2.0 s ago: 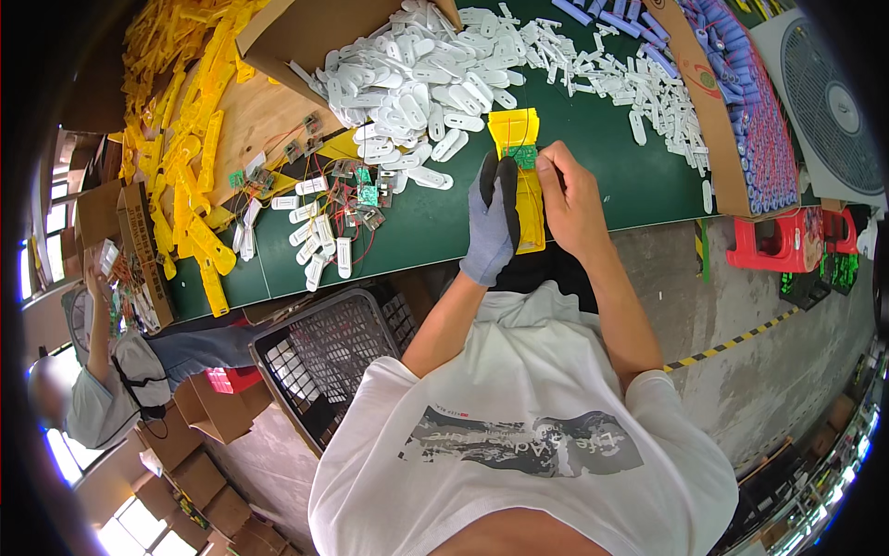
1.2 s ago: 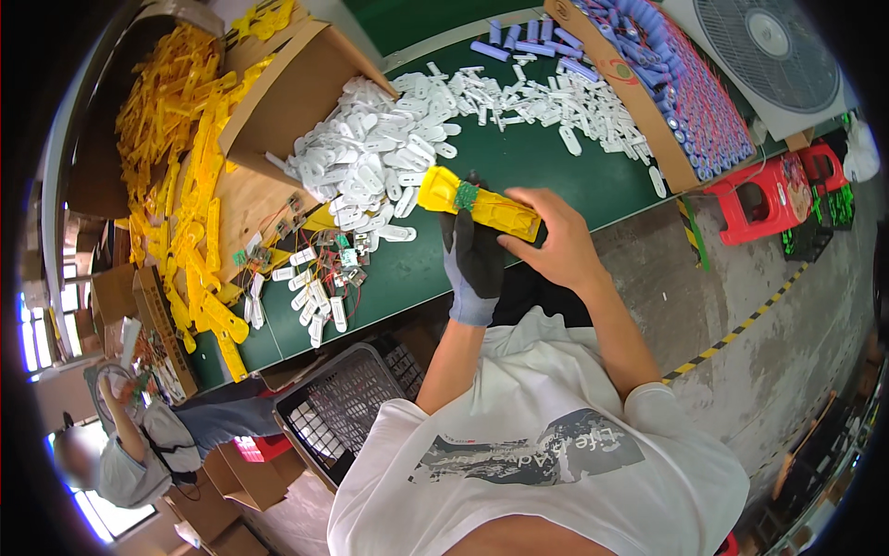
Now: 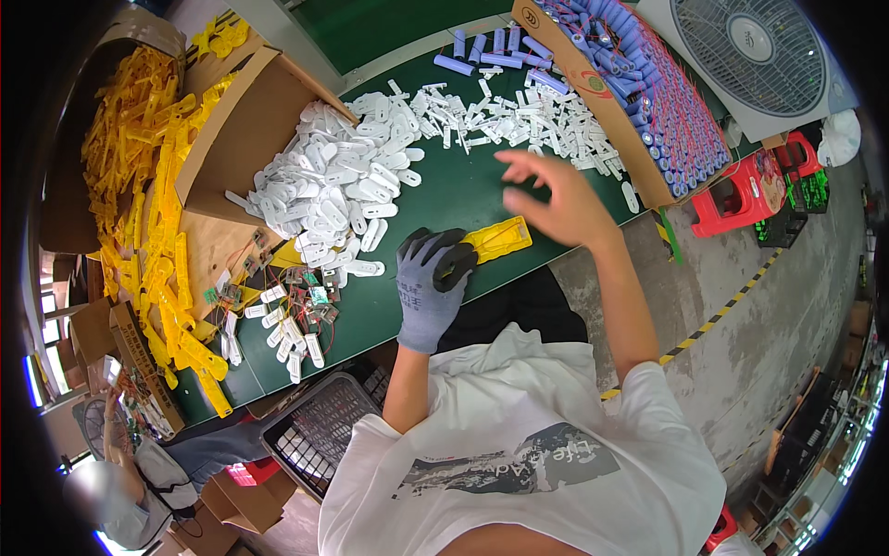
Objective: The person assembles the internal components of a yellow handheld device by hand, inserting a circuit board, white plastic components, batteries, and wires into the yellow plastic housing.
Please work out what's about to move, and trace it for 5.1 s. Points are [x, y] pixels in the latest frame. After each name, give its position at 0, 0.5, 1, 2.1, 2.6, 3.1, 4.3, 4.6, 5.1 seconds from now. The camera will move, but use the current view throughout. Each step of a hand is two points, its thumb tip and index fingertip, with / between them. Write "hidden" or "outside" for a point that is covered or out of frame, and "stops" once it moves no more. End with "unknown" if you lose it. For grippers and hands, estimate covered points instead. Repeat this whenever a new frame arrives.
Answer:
small white plastic clip: hidden [495, 149] [496, 185] [527, 219] [524, 223] [525, 220] hidden hidden hidden
purple battery with wires: [547, 81] [547, 81] [547, 81] [547, 81] [547, 81] [554, 81] [492, 230] [488, 235] [496, 236]
left hand: [468, 264]/[466, 248] [475, 259]/[474, 243] [478, 257]/[476, 242] [475, 260]/[473, 242] [470, 262]/[469, 246] [476, 254]/[472, 241] [470, 253]/[464, 243] [469, 257]/[463, 244] [465, 299]/[439, 271]
right hand: [516, 201]/[501, 156] [504, 158]/[511, 154] [503, 193]/[505, 178] [544, 236]/[540, 230] [538, 167]/[542, 156] [551, 92]/[553, 76] [511, 236]/[508, 228] [510, 242]/[494, 234] [512, 248]/[492, 239]

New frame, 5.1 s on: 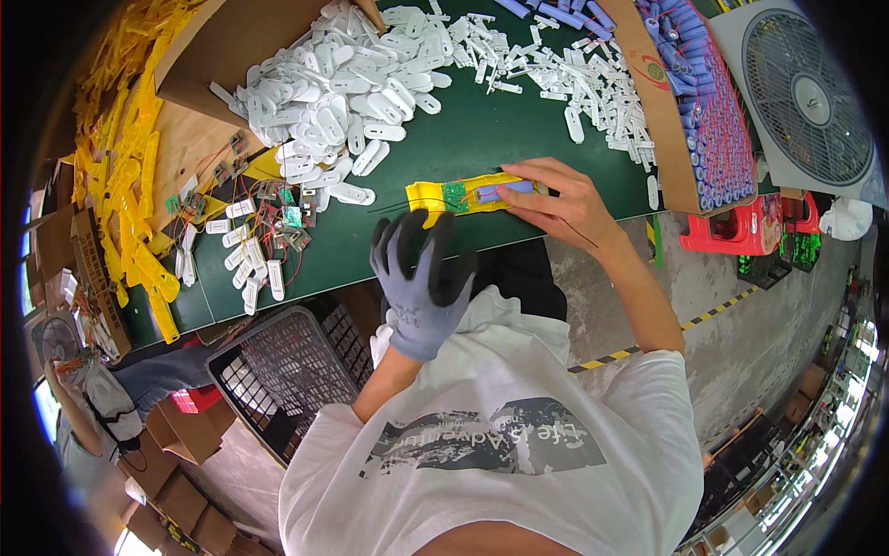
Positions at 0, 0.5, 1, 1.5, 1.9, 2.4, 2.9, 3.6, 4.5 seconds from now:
yellow plastic housing: [472, 195] [475, 199] [477, 195] [448, 216] [448, 187] [461, 182] [477, 186] [477, 182] [488, 173]
green circuit board with wires: [454, 196] [443, 213] [436, 209] [429, 204] [448, 160] [461, 153] [473, 157] [480, 157] [485, 145]
small white plastic clip: hidden hidden hidden hidden [451, 256] [454, 250] hidden hidden [486, 241]
purple battery with wires: [504, 190] [496, 195] [504, 192] [480, 233] [451, 215] [456, 214] hidden hidden hidden
white oval plastic cover: [574, 124] [574, 124] [574, 124] [574, 124] [574, 124] [514, 137] [505, 161] [500, 159] [507, 161]
left hand: [456, 251]/[437, 214] [468, 216]/[468, 197] [464, 212]/[470, 186] [465, 275]/[406, 220] [456, 194]/[432, 133] [462, 160]/[458, 140] [472, 165]/[471, 143] [483, 169]/[478, 148] [484, 152]/[482, 131]
right hand: [516, 207]/[500, 192] [511, 207]/[498, 193] [513, 213]/[496, 199] [476, 254]/[479, 211] [552, 164]/[568, 134] [516, 143]/[516, 128] [489, 175]/[492, 152] [497, 176]/[502, 147] [516, 169]/[515, 157]

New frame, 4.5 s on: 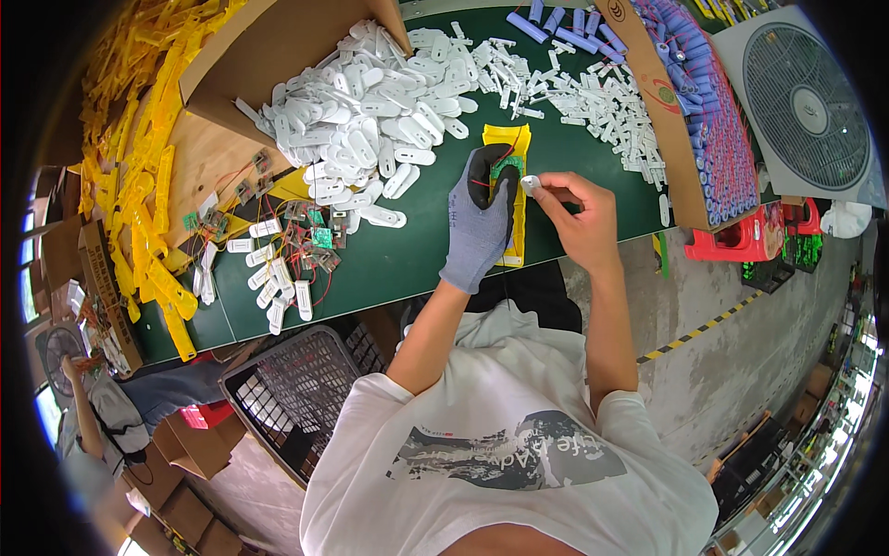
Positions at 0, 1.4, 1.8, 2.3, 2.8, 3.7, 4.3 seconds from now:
yellow plastic housing: [510, 195] [512, 193] [511, 198] [511, 194] [510, 198] [546, 37] outside
small white plastic clip: [510, 260] hidden hidden hidden hidden [522, 93] hidden
white oval plastic cover: [531, 185] [543, 170] [541, 183] [529, 165] [523, 171] hidden hidden
white oval plastic cover: [664, 210] [664, 210] [664, 210] [664, 210] [664, 210] [671, 199] [612, 182]
left hand: [506, 175]/[503, 154] [518, 176]/[511, 156] [520, 178]/[512, 156] [511, 175]/[506, 156] [509, 180]/[505, 165] [525, 7]/outside outside
right hand: [536, 191]/[535, 179] [531, 180]/[534, 161] [536, 176]/[542, 172] [521, 182]/[525, 152] [521, 188]/[521, 160] [642, 216]/[659, 201] [594, 215]/[601, 197]

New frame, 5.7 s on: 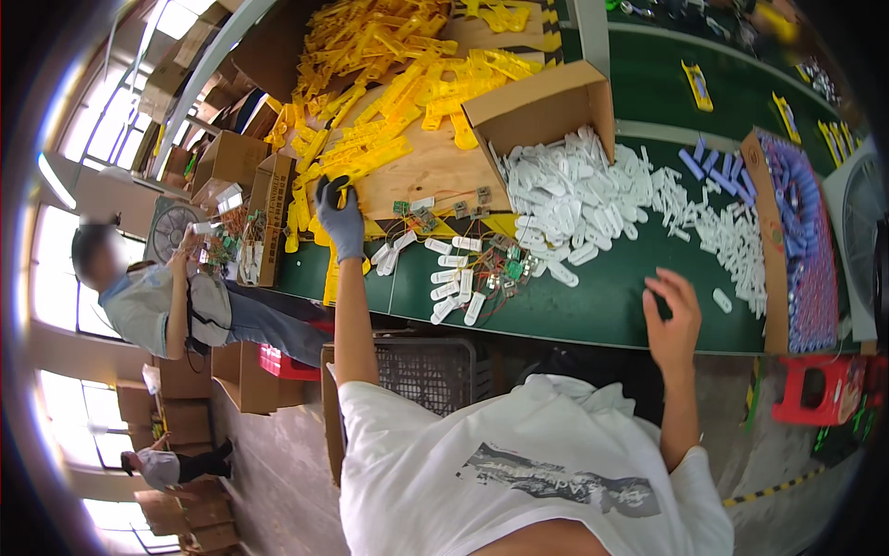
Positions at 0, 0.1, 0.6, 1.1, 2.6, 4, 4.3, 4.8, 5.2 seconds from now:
yellow plastic housing: [338, 195] [337, 201] [490, 399] [472, 379] [561, 223] [621, 306] [630, 303] stops
green circuit board with wires: [401, 207] [401, 207] [399, 211] [382, 170] [662, 320] [652, 294] [652, 292] [639, 289] [637, 286]
left hand: [348, 194]/[341, 184] [324, 222]/[318, 214] [461, 394]/[466, 360] [476, 383]/[459, 365] [537, 193]/[556, 185] [632, 286]/[635, 273] [625, 278]/[636, 276] [628, 281]/[640, 278] [624, 271]/[641, 272]
right hand: [648, 295]/[650, 284] [625, 276]/[625, 264] [429, 205]/[429, 202] [455, 110]/[461, 95] [627, 339]/[633, 303] [651, 289]/[652, 297] [656, 298]/[657, 294] [648, 292]/[650, 286] [646, 289]/[650, 284]

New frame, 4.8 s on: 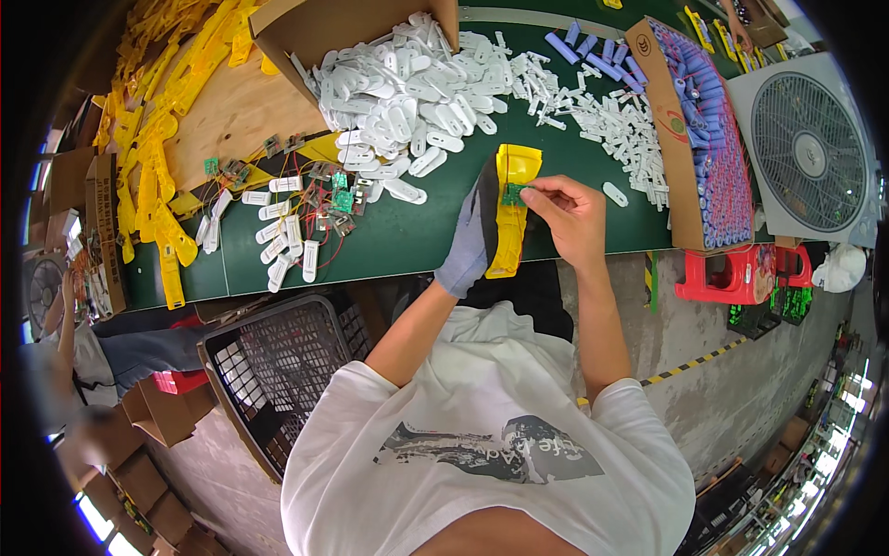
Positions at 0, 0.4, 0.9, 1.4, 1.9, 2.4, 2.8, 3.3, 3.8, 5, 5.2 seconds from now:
yellow plastic housing: [511, 211] [508, 210] [503, 207] [500, 208] [493, 197] [518, 220] [536, 224] [522, 223] [523, 209] stops
green circuit board with wires: [514, 195] [511, 192] [508, 187] [506, 188] [492, 178] [494, 207] hidden hidden hidden hidden hidden
left hand: [496, 184]/[511, 178] [490, 173]/[512, 172] [501, 189]/[505, 164] [495, 189]/[498, 168] [486, 183]/[487, 160] [490, 244]/[491, 204] [528, 230]/[543, 213] [504, 233]/[511, 219] [509, 221]/[513, 207] stops
right hand: [525, 195]/[525, 187] [522, 191]/[526, 185] [533, 187]/[533, 187] [523, 192]/[525, 193] [516, 193]/[521, 181] [545, 250]/[554, 215] [548, 248]/[563, 227] [553, 245]/[557, 221] [600, 123]/[602, 117] [592, 113]/[596, 112] [592, 114]/[597, 115]

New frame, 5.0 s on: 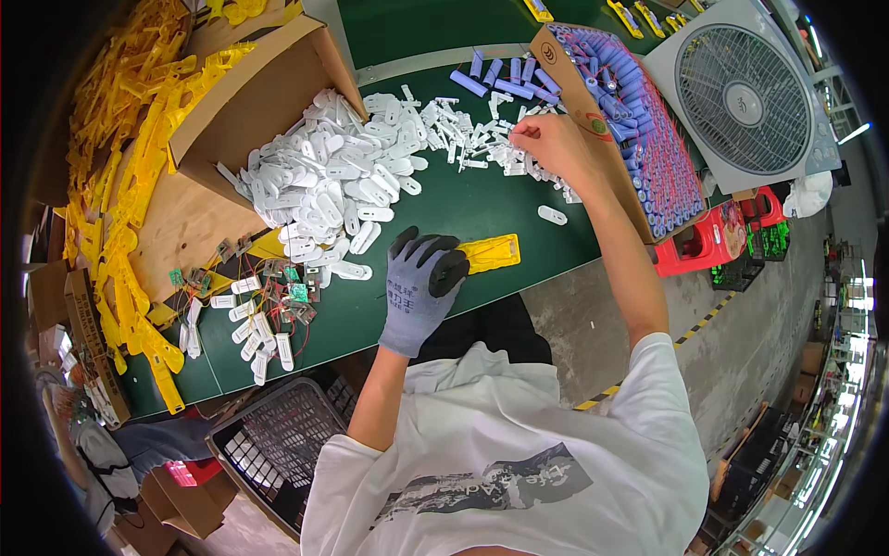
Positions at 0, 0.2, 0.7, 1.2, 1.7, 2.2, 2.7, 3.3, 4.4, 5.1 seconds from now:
yellow plastic housing: [468, 257] [468, 257] [469, 259] [470, 260] [468, 256] [471, 255] [465, 252] [459, 259] [468, 257] [404, 265]
green circuit board with wires: hidden hidden hidden hidden hidden hidden hidden hidden [443, 265] [395, 247]
small white plastic clip: hidden [513, 140] [514, 236] [517, 253] [512, 244] [518, 247] hidden hidden hidden hidden
purple battery with wires: [513, 89] [513, 89] [513, 89] [513, 89] [513, 89] [515, 88] [483, 246] [478, 255] [480, 251] [415, 273]
left hand: [462, 269]/[459, 259] [461, 270]/[458, 260] [462, 273]/[461, 259] [461, 272]/[461, 258] [459, 269]/[457, 256] [465, 267]/[463, 257] [461, 264]/[458, 251] [454, 268]/[450, 257] [457, 265]/[457, 248] [433, 273]/[380, 229]
right hand: [516, 138]/[520, 135] [516, 139]/[522, 138] [513, 224]/[517, 218] [514, 246]/[520, 241] [514, 247]/[512, 235] [519, 92]/[517, 84] [502, 256]/[501, 248] [487, 264]/[483, 251] [492, 271]/[480, 252] [444, 323]/[437, 283]

